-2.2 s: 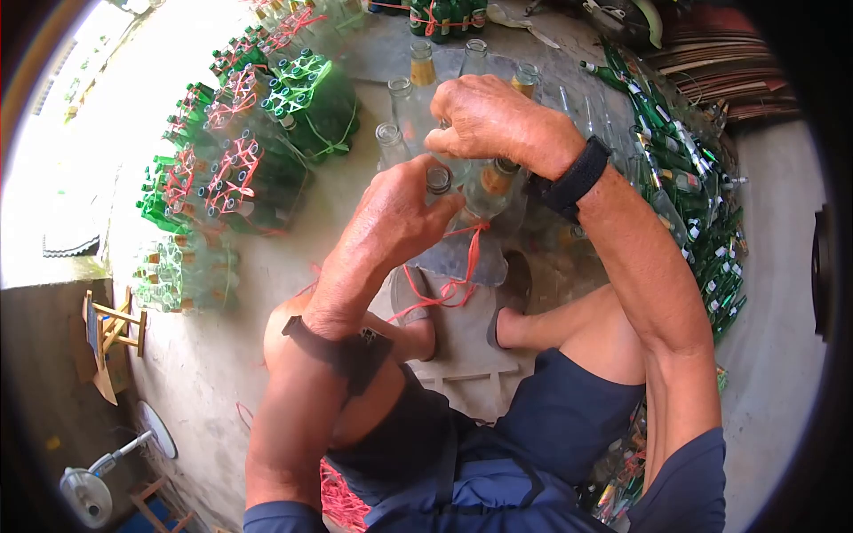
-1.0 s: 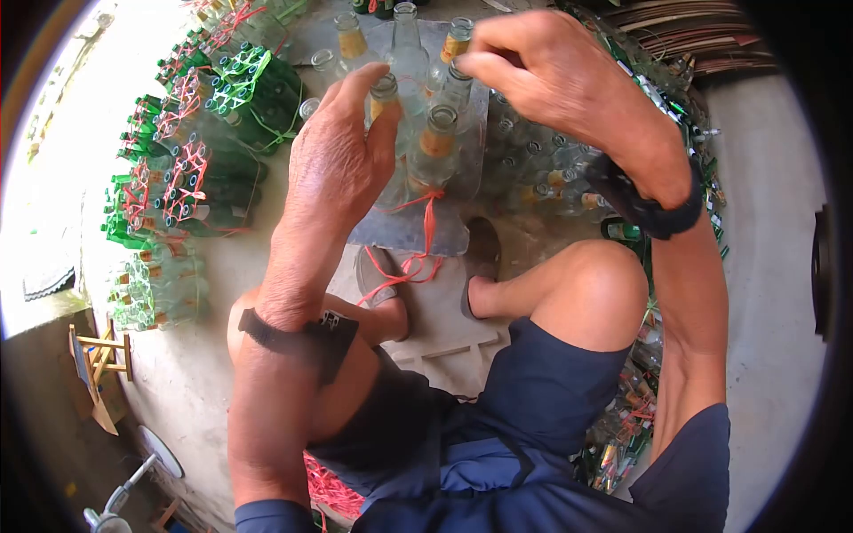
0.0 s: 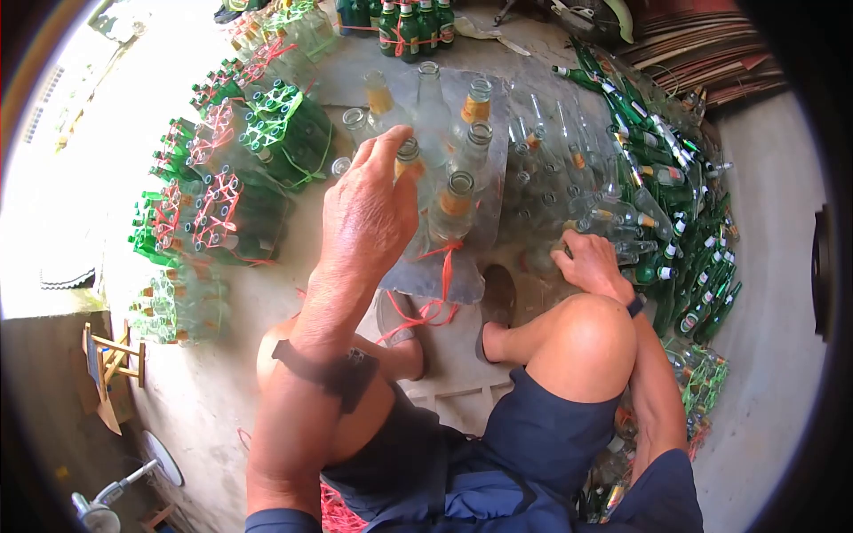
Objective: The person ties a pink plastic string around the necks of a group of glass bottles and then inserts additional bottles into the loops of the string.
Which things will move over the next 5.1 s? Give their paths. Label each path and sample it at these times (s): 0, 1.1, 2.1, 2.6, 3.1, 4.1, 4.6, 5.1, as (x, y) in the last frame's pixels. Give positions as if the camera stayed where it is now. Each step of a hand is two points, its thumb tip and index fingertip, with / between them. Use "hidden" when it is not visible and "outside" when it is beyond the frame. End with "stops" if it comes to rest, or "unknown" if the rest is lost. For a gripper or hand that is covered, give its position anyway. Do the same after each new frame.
clear glass bottle with gold neck foil and red label: (550, 253) (438, 58) (422, 110) (430, 144) (431, 144) (422, 123) stops
right hand: (559, 253)/(570, 248) outside (413, 74)/(435, 59) (408, 114)/(435, 100) (412, 125)/(440, 112) (442, 103)/(441, 84) (483, 390)/(474, 359) (429, 283)/(439, 276)

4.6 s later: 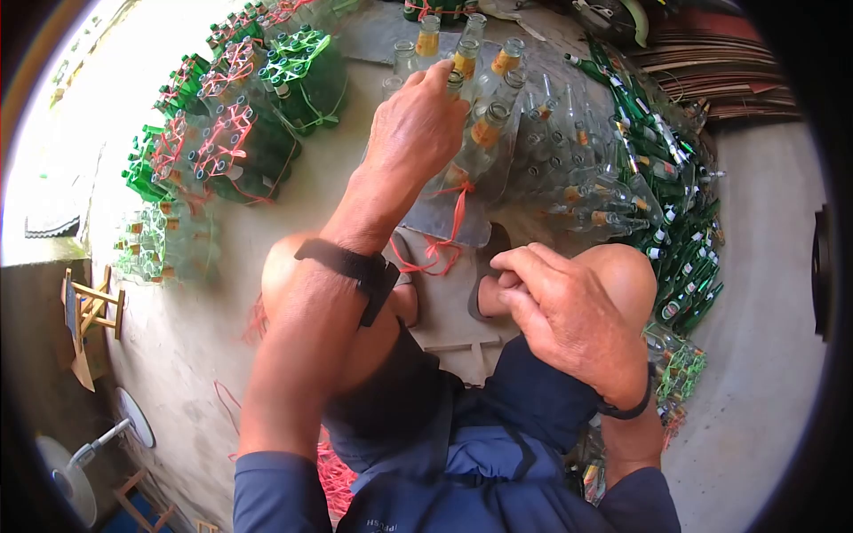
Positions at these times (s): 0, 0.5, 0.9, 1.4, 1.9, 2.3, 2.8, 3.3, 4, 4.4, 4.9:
pink plastic string: (448, 248) (446, 238) (483, 223) (504, 185) (508, 155) (494, 139) (486, 119) (489, 143) (486, 139) (502, 143) (508, 150)
left hand: (462, 103)/(444, 67) (462, 107)/(442, 69) (451, 111)/(435, 73) (479, 157)/(483, 110) (504, 169)/(477, 109) (493, 142)/(483, 117) (492, 137)/(486, 118) (490, 143)/(484, 117) (489, 141)/(483, 118) (488, 140)/(482, 123) (481, 167)/(470, 128)
right hand: (516, 295)/(508, 264) (440, 221)/(448, 218) (483, 224)/(477, 234) (513, 186)/(522, 198) (521, 153)/(526, 157) (508, 108)/(522, 115) (497, 93)/(509, 96) (511, 99)/(531, 108) (513, 133)/(523, 140) (511, 165)/(519, 167) (518, 183)/(524, 187)

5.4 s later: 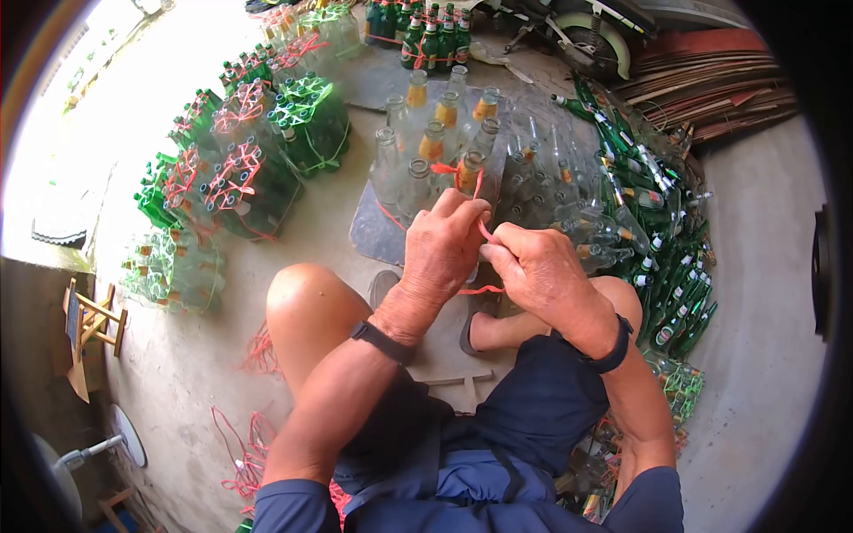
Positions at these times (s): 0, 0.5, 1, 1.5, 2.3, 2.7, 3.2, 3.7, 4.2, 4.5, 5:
pink plastic string: (484, 228) (520, 209) (499, 137) (418, 94) (383, 125) (387, 125) (436, 180) (442, 184) stops
left hand: (481, 223)/(488, 207) (440, 189)/(457, 190) (399, 185)/(421, 189) (376, 173)/(400, 184) (364, 152)/(390, 176) (373, 152)/(394, 175) (375, 153)/(394, 172) (399, 176)/(405, 175) (434, 188)/(420, 171) stops
right hand: (495, 248)/(508, 251) (608, 237)/(617, 249) (603, 95)/(605, 115) (465, 32)/(478, 40) (429, 68)/(452, 67) (456, 68)/(475, 75) (490, 89)/(502, 104) (510, 123)/(514, 128) (502, 156)/(507, 160) (490, 163)/(497, 165) (475, 189)/(495, 181)

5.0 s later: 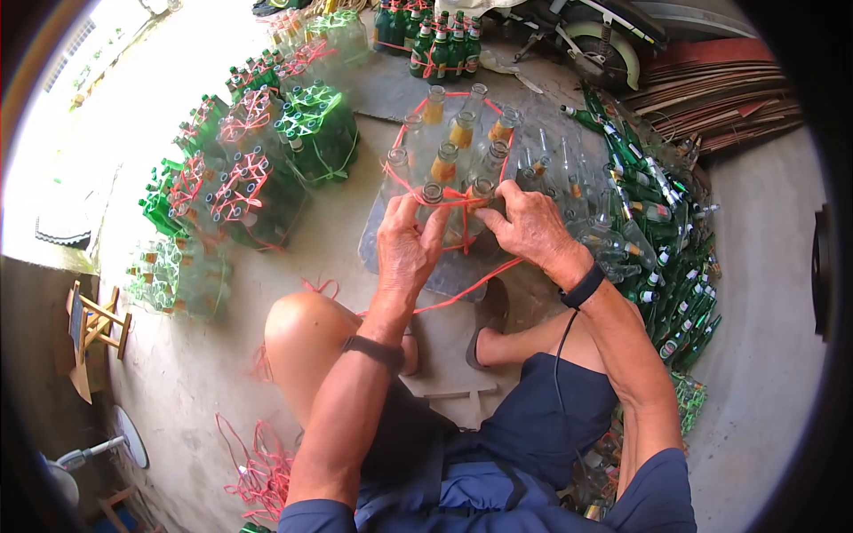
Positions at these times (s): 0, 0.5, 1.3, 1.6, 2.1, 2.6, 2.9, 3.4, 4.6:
left hand: (445, 208)/(436, 191) (446, 209)/(435, 191) (448, 208)/(437, 196) (448, 206)/(435, 193) (470, 230)/(464, 203) (477, 207)/(467, 181) (482, 209)/(471, 185) stops
right hand: (487, 211)/(507, 203) (482, 211)/(495, 209) (483, 208)/(490, 201) (482, 209)/(492, 207) (480, 207)/(495, 210) (492, 215)/(502, 219) (493, 230)/(498, 232) (485, 246)/(492, 239) (480, 171)/(488, 164)

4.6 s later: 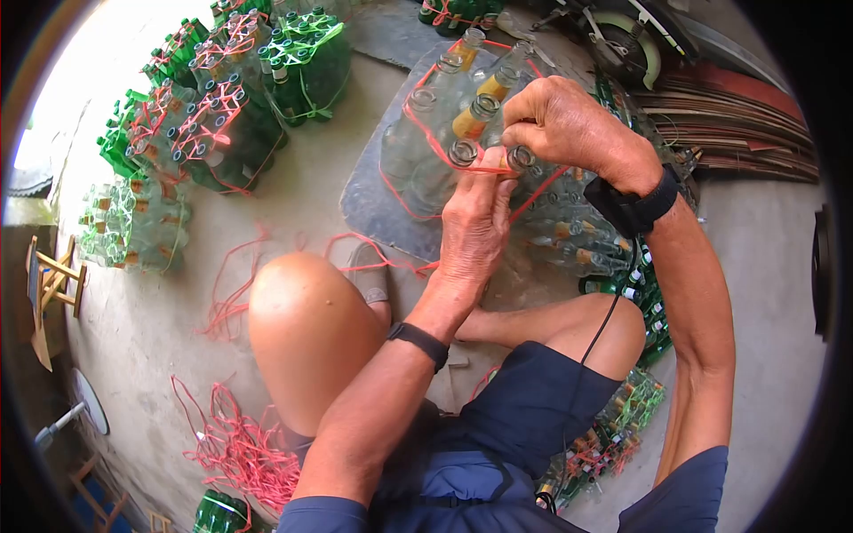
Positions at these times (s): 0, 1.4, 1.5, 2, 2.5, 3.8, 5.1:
left hand: (509, 186)/(503, 151) (502, 182)/(498, 150) (500, 184)/(497, 150) (510, 199)/(514, 216) (480, 185)/(467, 201) (485, 172)/(501, 199) (490, 173)/(505, 185)
right hand: (518, 139)/(527, 133) (525, 203)/(524, 206) (522, 207)/(521, 209) (482, 259)/(483, 242) (545, 191)/(536, 178) (519, 117)/(507, 107) (493, 117)/(472, 82)

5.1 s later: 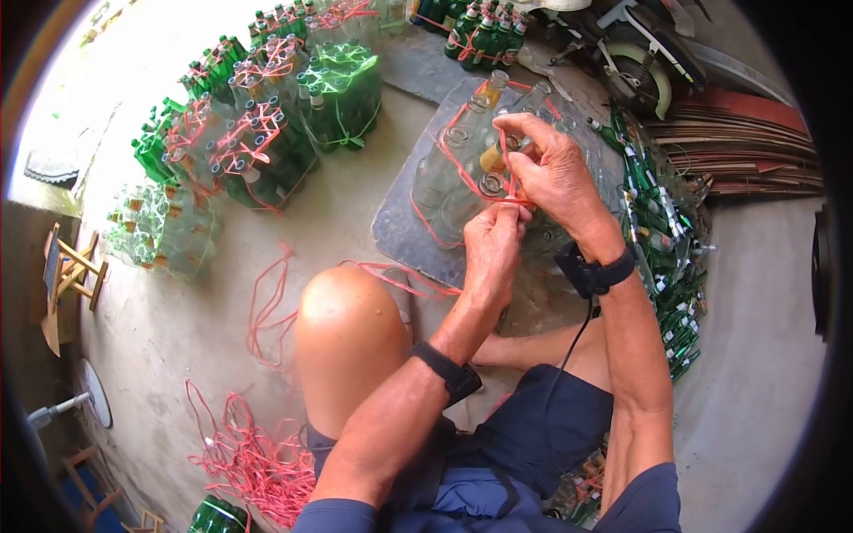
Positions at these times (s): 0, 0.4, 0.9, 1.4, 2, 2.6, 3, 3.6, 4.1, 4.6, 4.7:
pink plastic string: (509, 197) (510, 199) (503, 198) (497, 195) (495, 196) (501, 194) (513, 179) (501, 178) (497, 181) (495, 189) (494, 190)
left hand: (513, 204)/(526, 215) (511, 216)/(522, 235) (490, 224)/(503, 224) (480, 219)/(493, 228) (483, 209)/(491, 217) (487, 214)/(483, 218) (493, 192)/(487, 194) (479, 149)/(474, 148) (464, 162)/(455, 161) (460, 178)/(454, 178) (459, 183)/(454, 182)
right hand: (516, 153)/(499, 122) (506, 150)/(498, 134) (510, 152)/(498, 130) (511, 181)/(508, 128) (515, 193)/(510, 128) (514, 185)/(512, 127) stops

